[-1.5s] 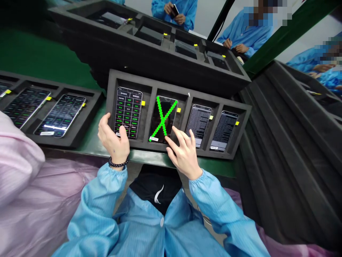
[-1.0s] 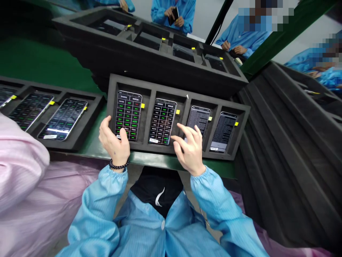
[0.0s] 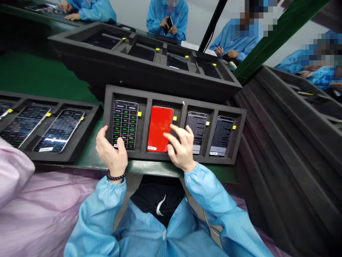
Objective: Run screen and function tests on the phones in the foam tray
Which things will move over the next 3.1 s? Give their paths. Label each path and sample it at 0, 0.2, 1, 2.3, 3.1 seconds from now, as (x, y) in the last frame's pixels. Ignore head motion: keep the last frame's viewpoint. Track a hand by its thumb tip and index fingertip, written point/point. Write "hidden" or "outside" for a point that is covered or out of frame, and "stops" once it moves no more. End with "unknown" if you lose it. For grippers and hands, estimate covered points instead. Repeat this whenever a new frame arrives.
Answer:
left hand: (120, 138)/(106, 126) (120, 138)/(106, 126) (120, 138)/(106, 126) (161, 115)/(158, 101) (163, 114)/(162, 108)
right hand: (170, 143)/(164, 135) (158, 157)/(152, 152) (155, 158)/(149, 149) (164, 158)/(157, 150) (156, 157)/(153, 146)

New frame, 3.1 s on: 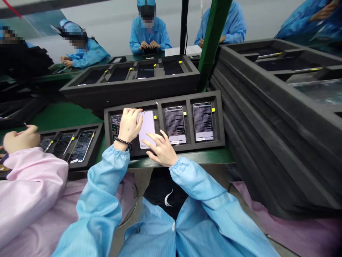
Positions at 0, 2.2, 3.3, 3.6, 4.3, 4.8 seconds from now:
smartphone with yellow-tabbed film: (146, 130) (176, 207) (183, 194) (184, 195) (159, 154) (150, 128)
left hand: (142, 115)/(143, 111) (162, 191)/(158, 178) (178, 180)/(179, 170) (177, 181)/(180, 170) (141, 144)/(153, 141) (146, 125)/(144, 124)
right hand: (146, 151)/(142, 142) (183, 210)/(193, 202) (191, 152)/(181, 157) (192, 151)/(181, 157) (179, 163)/(180, 140) (183, 145)/(182, 134)

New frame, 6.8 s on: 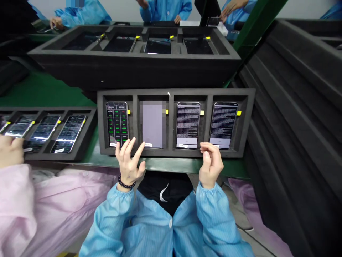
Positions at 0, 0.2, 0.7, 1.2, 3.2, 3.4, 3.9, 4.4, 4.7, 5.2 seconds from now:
smartphone with yellow-tabbed film: (153, 125) (153, 125) (153, 125) (153, 125) (150, 132) (140, 143) (64, 138) hidden hidden hidden
black foam tray of four phones: (172, 124) (172, 124) (172, 124) (172, 124) (169, 135) (158, 147) (86, 137) (75, 132) stops
black foam tray of four phones: (316, 41) (316, 41) (316, 41) (316, 41) (316, 41) (316, 41) (316, 41) (316, 41) outside outside
left hand: (145, 162)/(144, 144) (145, 161)/(146, 145) (145, 162)/(145, 144) (144, 162)/(144, 144) (98, 137)/(99, 136) (74, 151)/(84, 144) (98, 168)/(82, 157) unknown
right hand: (207, 151)/(200, 147) (206, 151)/(200, 147) (206, 151)/(199, 148) (206, 151)/(198, 149) (233, 159)/(245, 147) (221, 170)/(228, 157) (140, 164)/(145, 141) (164, 230)/(161, 202) unknown

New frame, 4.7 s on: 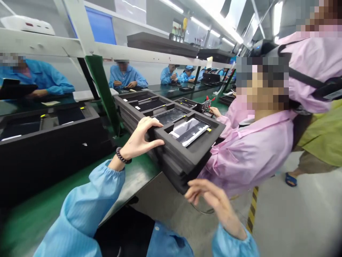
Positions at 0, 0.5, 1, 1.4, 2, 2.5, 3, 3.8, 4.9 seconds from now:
black foam tray of four phones: (168, 118) (187, 172) (147, 216) (56, 222) (60, 208) (60, 208) (58, 204) (40, 186) (35, 187)
left hand: (167, 144)/(163, 130) (200, 242)/(209, 239) outside outside/(42, 250) (101, 186)/(95, 165) (98, 174)/(92, 159) (45, 182)/(43, 182) (51, 186)/(47, 170) (61, 180)/(64, 164)

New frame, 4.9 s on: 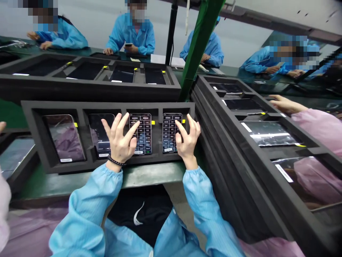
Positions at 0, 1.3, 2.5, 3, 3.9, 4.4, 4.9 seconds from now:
left hand: (134, 139)/(138, 124) (134, 133)/(132, 117) (146, 132)/(148, 117) (134, 132)/(132, 116) (130, 147)/(131, 131) (139, 143)/(140, 128) (131, 152)/(134, 135)
right hand: (178, 133)/(174, 123) (168, 129)/(165, 117) (183, 134)/(182, 125) (183, 134)/(182, 125) (176, 140)/(174, 128) (167, 138)/(165, 127) (174, 145)/(171, 135)

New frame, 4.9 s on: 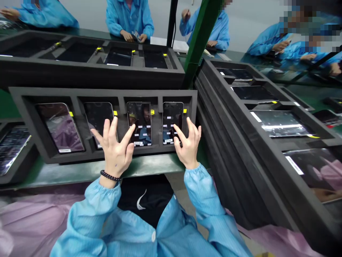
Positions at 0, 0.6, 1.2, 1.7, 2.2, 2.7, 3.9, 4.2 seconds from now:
left hand: (132, 143)/(134, 125) (140, 142)/(141, 127) (132, 151)/(136, 136) (130, 153)/(135, 139) (140, 149)/(144, 135) (119, 160)/(122, 143) stops
right hand: (176, 136)/(173, 126) (178, 142)/(172, 134) (174, 143)/(170, 134) (168, 133)/(168, 120) (180, 148)/(176, 140) (175, 148)/(170, 144) (139, 152)/(133, 146) (162, 139)/(157, 132)

